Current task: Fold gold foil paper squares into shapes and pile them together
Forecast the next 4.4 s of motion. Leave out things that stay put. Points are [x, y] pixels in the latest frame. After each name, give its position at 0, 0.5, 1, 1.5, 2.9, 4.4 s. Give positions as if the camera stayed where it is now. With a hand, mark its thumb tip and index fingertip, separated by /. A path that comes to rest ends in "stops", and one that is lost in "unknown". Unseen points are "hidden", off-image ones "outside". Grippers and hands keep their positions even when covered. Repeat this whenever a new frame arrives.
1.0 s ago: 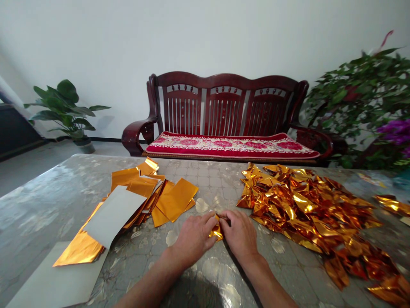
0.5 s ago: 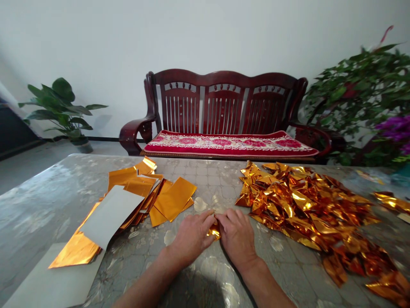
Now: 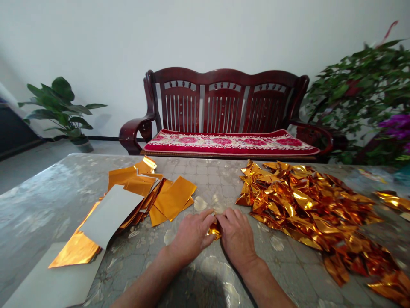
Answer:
folded gold foil paper: [215, 228] [214, 227] [213, 225] [210, 221] [210, 218] [208, 238]
left hand: [213, 233]/[216, 223] [212, 234]/[215, 219] [209, 227]/[210, 225] [206, 233]/[210, 228] [208, 232]/[210, 225] [205, 217]/[205, 219]
right hand: [219, 220]/[217, 222] [221, 224]/[217, 221] [225, 222]/[217, 224] [222, 224]/[212, 225] [229, 217]/[223, 216] [213, 218]/[211, 221]

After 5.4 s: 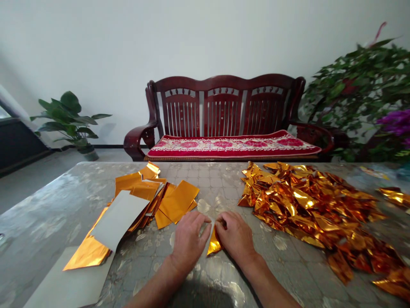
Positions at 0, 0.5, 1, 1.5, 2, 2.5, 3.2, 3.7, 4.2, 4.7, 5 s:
folded gold foil paper: [214, 241] [216, 237] [217, 233] [217, 234] [217, 235] [217, 235] [218, 234] [217, 235] [217, 236] [219, 237] [219, 234]
left hand: [208, 224]/[210, 224] [225, 261]/[222, 236] [214, 238]/[217, 227] [213, 236]/[215, 222] [214, 236]/[214, 223] [214, 236]/[214, 223] [214, 237]/[215, 222] [213, 235]/[215, 223] [214, 234]/[214, 223] [215, 235]/[217, 226] [218, 240]/[219, 240]

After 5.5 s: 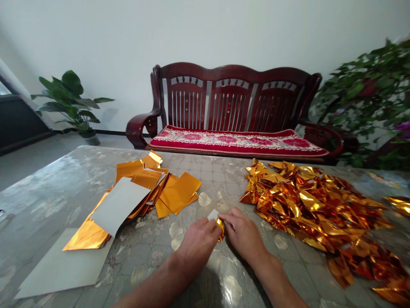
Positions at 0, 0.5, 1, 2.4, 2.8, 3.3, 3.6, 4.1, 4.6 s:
folded gold foil paper: [219, 226] [215, 226] [212, 224] [213, 228] [213, 229] [212, 229] [213, 229] [210, 230] [210, 219]
left hand: [216, 237]/[219, 237] [209, 225]/[210, 217] [210, 236]/[210, 236] [203, 220]/[203, 224] [203, 230]/[203, 231] [204, 225]/[201, 224] [203, 228]/[200, 225] [202, 224]/[199, 228] [207, 218]/[206, 224]
right hand: [226, 219]/[217, 219] [225, 219]/[228, 225] [222, 225]/[223, 226] [222, 222]/[221, 224] [223, 223]/[220, 229] [221, 223]/[224, 225] [221, 223]/[222, 222] [218, 232]/[219, 230] [219, 219]/[217, 219]

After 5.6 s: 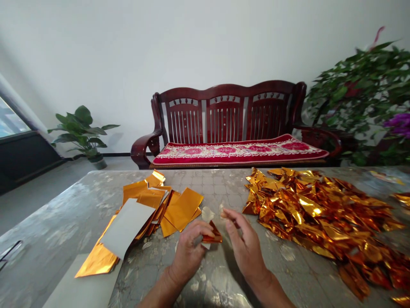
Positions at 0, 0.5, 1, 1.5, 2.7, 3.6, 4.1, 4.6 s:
folded gold foil paper: [211, 235] [212, 239] [215, 238] [212, 242] [218, 228] [217, 226] [217, 227] [212, 228]
left hand: [211, 237]/[214, 240] [206, 244]/[210, 249] [209, 231]/[210, 223] [210, 224]/[211, 231] [203, 221]/[209, 226] [205, 228]/[207, 226] [208, 228]/[208, 228] [202, 226]/[197, 226]
right hand: [226, 221]/[223, 212] [217, 224]/[216, 232] [218, 225]/[217, 229] [216, 228]/[213, 227] [227, 214]/[226, 220] [224, 217]/[225, 218] [224, 217]/[226, 219] [221, 223]/[226, 229]

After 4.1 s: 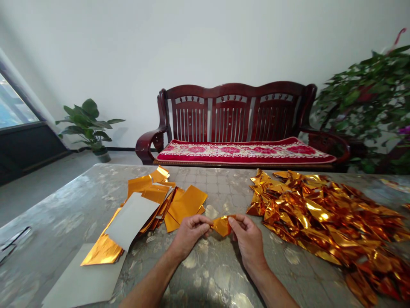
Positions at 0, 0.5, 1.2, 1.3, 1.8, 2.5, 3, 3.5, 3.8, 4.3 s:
folded gold foil paper: [222, 225] [216, 226] [216, 229] [216, 229] [217, 231] [216, 233] [218, 236] [217, 233] stops
left hand: [213, 226]/[212, 226] [206, 224]/[201, 224] [206, 226]/[210, 225] [207, 226]/[211, 227] [208, 229]/[213, 230] [207, 230]/[212, 229] [209, 233]/[214, 234] [208, 230]/[210, 234] [207, 229]/[210, 233] [207, 227]/[208, 228]
right hand: [229, 216]/[230, 218] [226, 222]/[231, 228] [229, 229]/[225, 230] [229, 230]/[225, 230] [228, 232]/[220, 230] [228, 233]/[219, 232] [228, 234]/[222, 237] [228, 237]/[223, 237] [229, 233]/[222, 237] [228, 231]/[227, 228]

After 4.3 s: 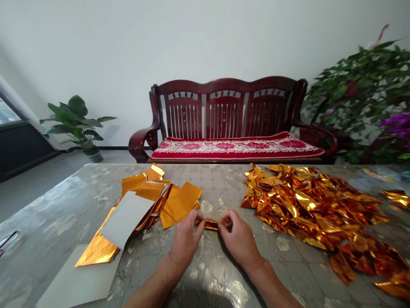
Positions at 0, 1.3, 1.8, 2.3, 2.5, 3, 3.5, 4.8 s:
folded gold foil paper: [211, 225] [212, 218] [212, 220] [214, 221] [213, 221] [213, 222] [207, 210] [211, 215]
left hand: [203, 221]/[203, 222] [210, 212]/[206, 216] [212, 213]/[206, 219] [212, 214]/[207, 220] [213, 214]/[207, 220] [212, 214]/[207, 221] [206, 208]/[203, 216] [209, 210]/[205, 217]
right hand: [222, 224]/[221, 221] [218, 212]/[216, 218] [218, 213]/[219, 222] [219, 215]/[220, 221] [218, 215]/[220, 222] [217, 215]/[218, 222] [228, 209]/[220, 209] [223, 211]/[217, 213]

